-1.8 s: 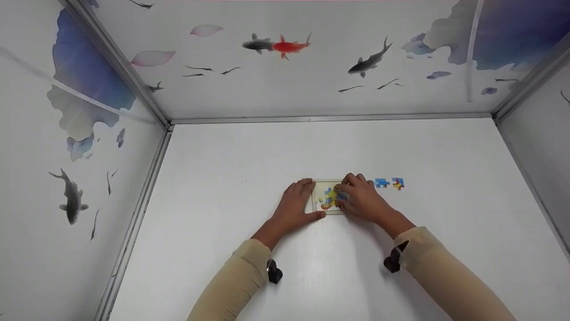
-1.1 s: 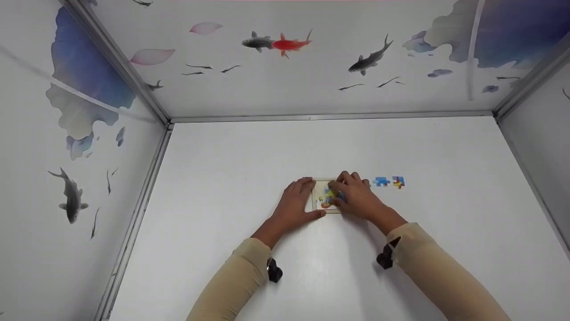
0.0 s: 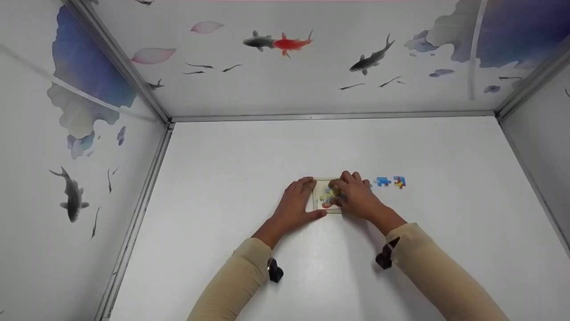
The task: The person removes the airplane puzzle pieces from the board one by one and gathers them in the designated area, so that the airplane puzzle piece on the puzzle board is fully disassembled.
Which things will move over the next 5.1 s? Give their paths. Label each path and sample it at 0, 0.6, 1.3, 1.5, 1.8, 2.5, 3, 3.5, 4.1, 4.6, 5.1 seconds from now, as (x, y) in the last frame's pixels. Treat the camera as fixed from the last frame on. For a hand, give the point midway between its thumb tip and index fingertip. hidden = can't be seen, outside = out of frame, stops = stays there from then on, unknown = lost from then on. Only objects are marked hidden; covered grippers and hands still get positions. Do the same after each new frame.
yellow and blue puzzle piece with tabs: (330, 193) (330, 192) (330, 192) (329, 192) (328, 191) (334, 190) (345, 191) (370, 193) (385, 196) stops
right hand: (333, 194) (334, 194) (333, 194) (332, 194) (333, 194) (337, 193) (349, 192) (372, 199) (387, 203) stops

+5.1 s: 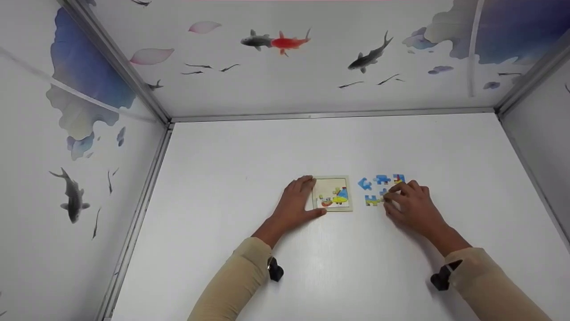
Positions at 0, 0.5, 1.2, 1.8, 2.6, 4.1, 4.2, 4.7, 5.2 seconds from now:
right hand: (388, 203) (387, 203) (383, 200) (353, 195) (341, 194) stops

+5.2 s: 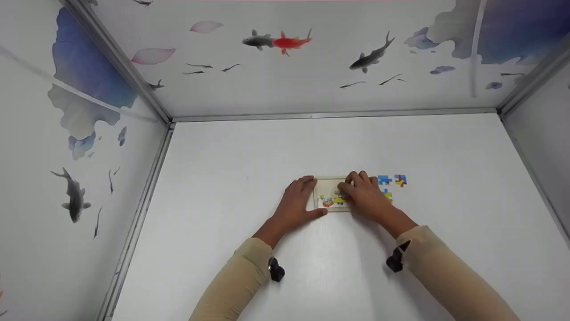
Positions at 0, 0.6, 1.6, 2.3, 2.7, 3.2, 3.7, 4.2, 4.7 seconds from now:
blue and yellow edge puzzle piece: (343, 192) (346, 191) (369, 188) (397, 193) (401, 196) stops
right hand: (344, 193) (348, 192) (372, 186) (398, 193) (404, 199) stops

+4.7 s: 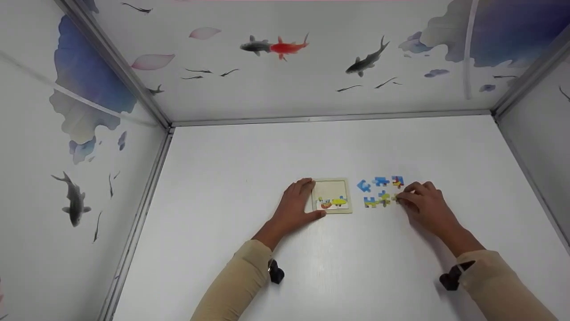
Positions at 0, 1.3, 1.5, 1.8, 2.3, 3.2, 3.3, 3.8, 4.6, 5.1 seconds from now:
right hand: (402, 202) (340, 201) (334, 203) (329, 201) stops

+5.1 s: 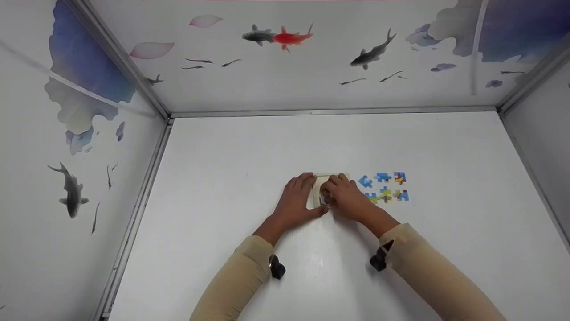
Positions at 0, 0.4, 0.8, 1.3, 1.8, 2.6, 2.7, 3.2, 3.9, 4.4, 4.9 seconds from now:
white and orange corner puzzle piece: (323, 199) (324, 199) (324, 199) (324, 199) (324, 199) (324, 199) (324, 198) (325, 198) (328, 198) (337, 200) (350, 204)
right hand: (328, 198) (328, 198) (329, 197) (330, 198) (328, 200) (329, 199) (330, 199) (332, 199) (334, 196) (343, 198) (356, 203)

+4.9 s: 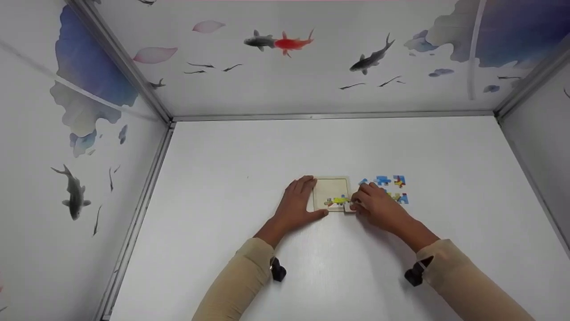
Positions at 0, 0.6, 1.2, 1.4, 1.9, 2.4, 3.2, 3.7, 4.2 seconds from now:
white and orange corner puzzle piece: (350, 207) (366, 215) (370, 220) (371, 221) (371, 221) (372, 221) hidden hidden hidden
right hand: (356, 206) (371, 214) (376, 220) (376, 221) (377, 221) (378, 222) (364, 211) (345, 203) (339, 204)

